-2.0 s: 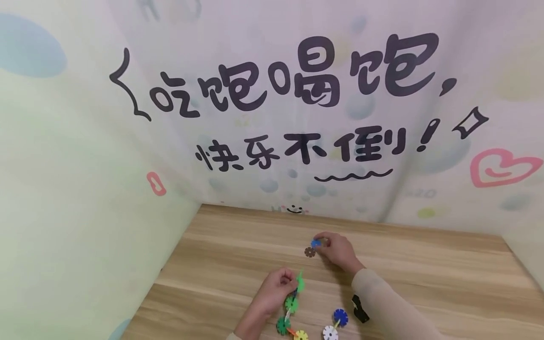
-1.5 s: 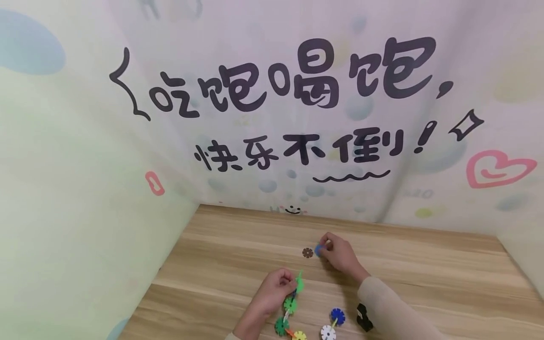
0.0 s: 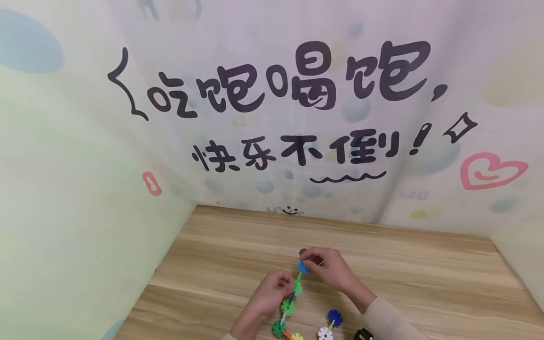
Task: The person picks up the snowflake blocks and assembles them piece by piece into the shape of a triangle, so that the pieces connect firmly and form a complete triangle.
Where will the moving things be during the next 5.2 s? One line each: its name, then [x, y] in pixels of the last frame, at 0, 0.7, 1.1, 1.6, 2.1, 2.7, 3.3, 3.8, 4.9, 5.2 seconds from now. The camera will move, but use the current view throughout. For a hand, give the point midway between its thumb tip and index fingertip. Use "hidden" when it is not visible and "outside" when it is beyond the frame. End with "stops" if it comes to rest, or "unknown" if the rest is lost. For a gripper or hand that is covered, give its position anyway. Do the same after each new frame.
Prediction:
multicolored snowflake block chain: [296, 337] [295, 338] [291, 338] [290, 334] [291, 331] [290, 330] [291, 328] [292, 324] stops
light blue snowflake block: [303, 266] [302, 270] [298, 271] [292, 262] [289, 261] [288, 261] [286, 258] [283, 256] [294, 264] [295, 264]
brown snowflake block: [303, 252] [303, 252] [303, 252] [303, 252] [303, 252] [306, 256] [319, 261] [329, 270] [332, 281] [336, 280]
left hand: [294, 284] [292, 284] [290, 285] [285, 279] [283, 276] [282, 276] [281, 274] [279, 272] [286, 276] [298, 274]
right hand: [300, 260] [298, 264] [295, 266] [306, 241] [301, 249] [306, 255] [317, 259] [328, 267] [329, 278] [334, 278]

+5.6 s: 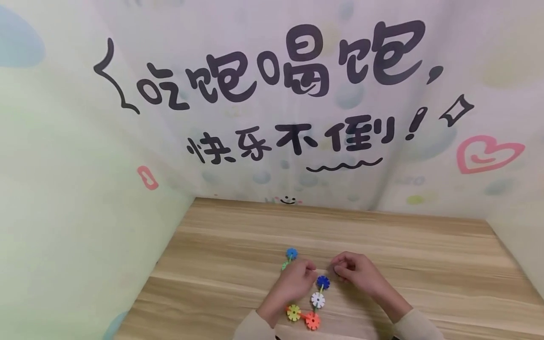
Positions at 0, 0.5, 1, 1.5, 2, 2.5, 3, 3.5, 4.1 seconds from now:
multicolored snowflake block chain: [293, 313] [295, 315] [293, 314] [292, 316] [293, 317] [297, 316] [298, 313] [305, 313] [305, 313]
left hand: [315, 271] [326, 282] [323, 280] [322, 280] [323, 279] [324, 280] [322, 272] [289, 255] [291, 262]

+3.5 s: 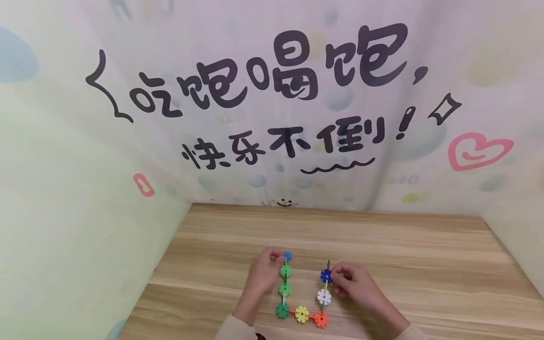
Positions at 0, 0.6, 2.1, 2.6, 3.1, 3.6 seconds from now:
multicolored snowflake block chain: [302, 314] [302, 314] [308, 320] [311, 321] stops
light blue snowflake block: [287, 256] [291, 255] [307, 255] [308, 256] [310, 257] [313, 261]
brown snowflake block: [328, 265] [326, 264] [311, 267] [313, 268] [313, 268] hidden
left hand: [285, 257] [287, 264] [302, 259] [304, 261] [305, 262] [307, 264]
right hand: [328, 275] [327, 274] [315, 273] stops

